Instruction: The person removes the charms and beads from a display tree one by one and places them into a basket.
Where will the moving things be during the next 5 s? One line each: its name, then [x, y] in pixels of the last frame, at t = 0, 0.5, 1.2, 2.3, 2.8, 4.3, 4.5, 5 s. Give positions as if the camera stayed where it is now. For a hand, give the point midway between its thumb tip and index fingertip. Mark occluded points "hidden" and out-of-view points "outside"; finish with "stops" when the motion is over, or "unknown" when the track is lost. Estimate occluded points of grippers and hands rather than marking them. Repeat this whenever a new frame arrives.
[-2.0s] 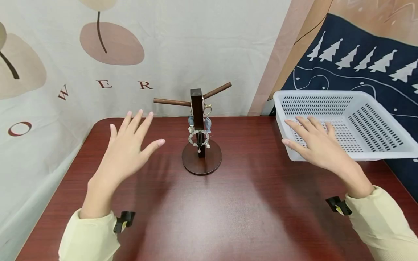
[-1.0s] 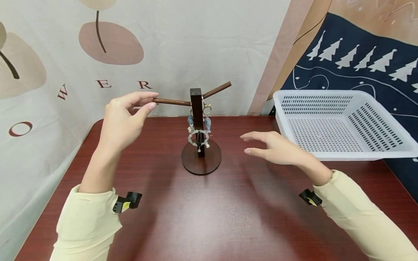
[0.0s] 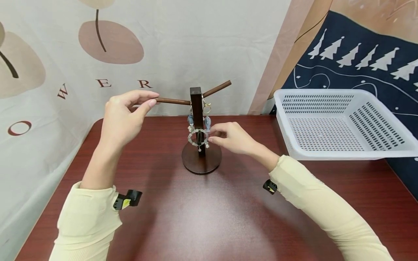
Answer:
pale bead bracelet with dangling charms: [199, 138] [198, 139] [200, 141] [206, 148] [220, 142] [275, 114] [287, 117] [311, 129]
right hand: [202, 138] [201, 139] [202, 138] [211, 146] [225, 140] [284, 110] [295, 113] [318, 125]

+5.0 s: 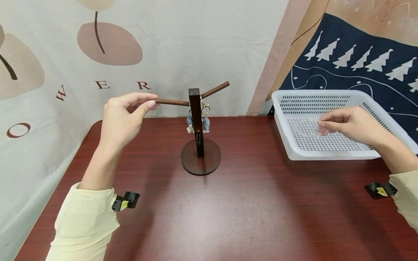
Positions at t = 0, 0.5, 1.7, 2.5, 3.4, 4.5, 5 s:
pale bead bracelet with dangling charms: [309, 129] [317, 141] stops
right hand: [315, 125] [324, 139] [313, 137] [282, 129] [245, 125] [211, 115] [201, 110]

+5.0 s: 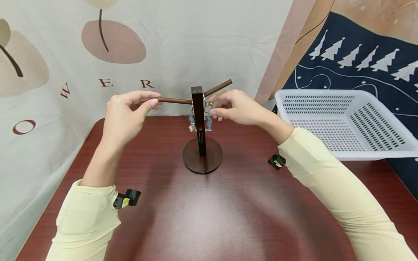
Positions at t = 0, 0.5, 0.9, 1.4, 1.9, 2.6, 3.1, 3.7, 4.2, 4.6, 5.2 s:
keychain with blue charm and gold clasp: [208, 112] [209, 113] [211, 114] [215, 112] [222, 109] [228, 105] [234, 102] [240, 99] [246, 106] [255, 112] [275, 117]
right hand: [204, 109] [206, 114] [209, 116] [215, 113] [221, 110] [230, 106] [234, 103] [241, 99] [247, 101] [256, 106] [278, 112]

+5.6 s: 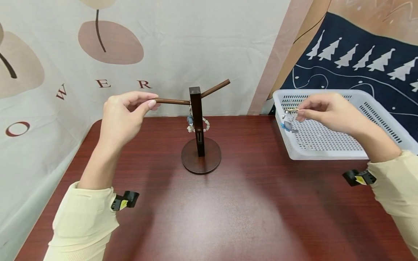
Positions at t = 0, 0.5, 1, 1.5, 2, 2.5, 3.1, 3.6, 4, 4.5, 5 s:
keychain with blue charm and gold clasp: [290, 120] [312, 126] [323, 134] [328, 141] [327, 144] [329, 148] [329, 148] [329, 148] [329, 148] hidden hidden
right hand: [293, 113] [316, 120] [328, 131] [333, 140] [332, 142] [331, 140] [324, 134] [306, 126] [288, 120] [267, 116] [252, 111]

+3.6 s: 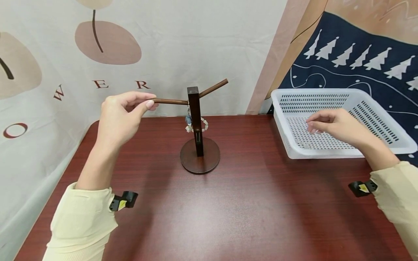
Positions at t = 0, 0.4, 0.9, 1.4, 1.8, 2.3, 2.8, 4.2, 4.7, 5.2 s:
left hand: [147, 98] [148, 99] [147, 99] [148, 99] [148, 99] [148, 99] [148, 98] [195, 142] [195, 142] [188, 141]
right hand: [304, 125] [286, 119] [265, 115] [250, 110] [237, 99] [221, 85] [220, 84] [221, 84] [224, 87] [235, 98]

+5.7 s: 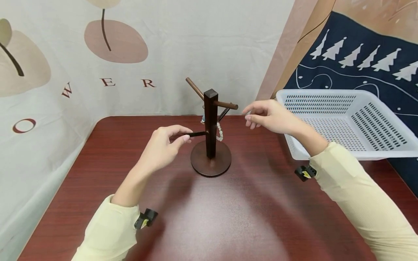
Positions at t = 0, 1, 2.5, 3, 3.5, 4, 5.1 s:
white and pink bead bracelet: [219, 132] [219, 132] [219, 135] [219, 132] [221, 132] [223, 131] [232, 121]
right hand: [239, 117] [219, 142] [214, 142] [216, 140] [218, 137] [221, 133] [235, 122]

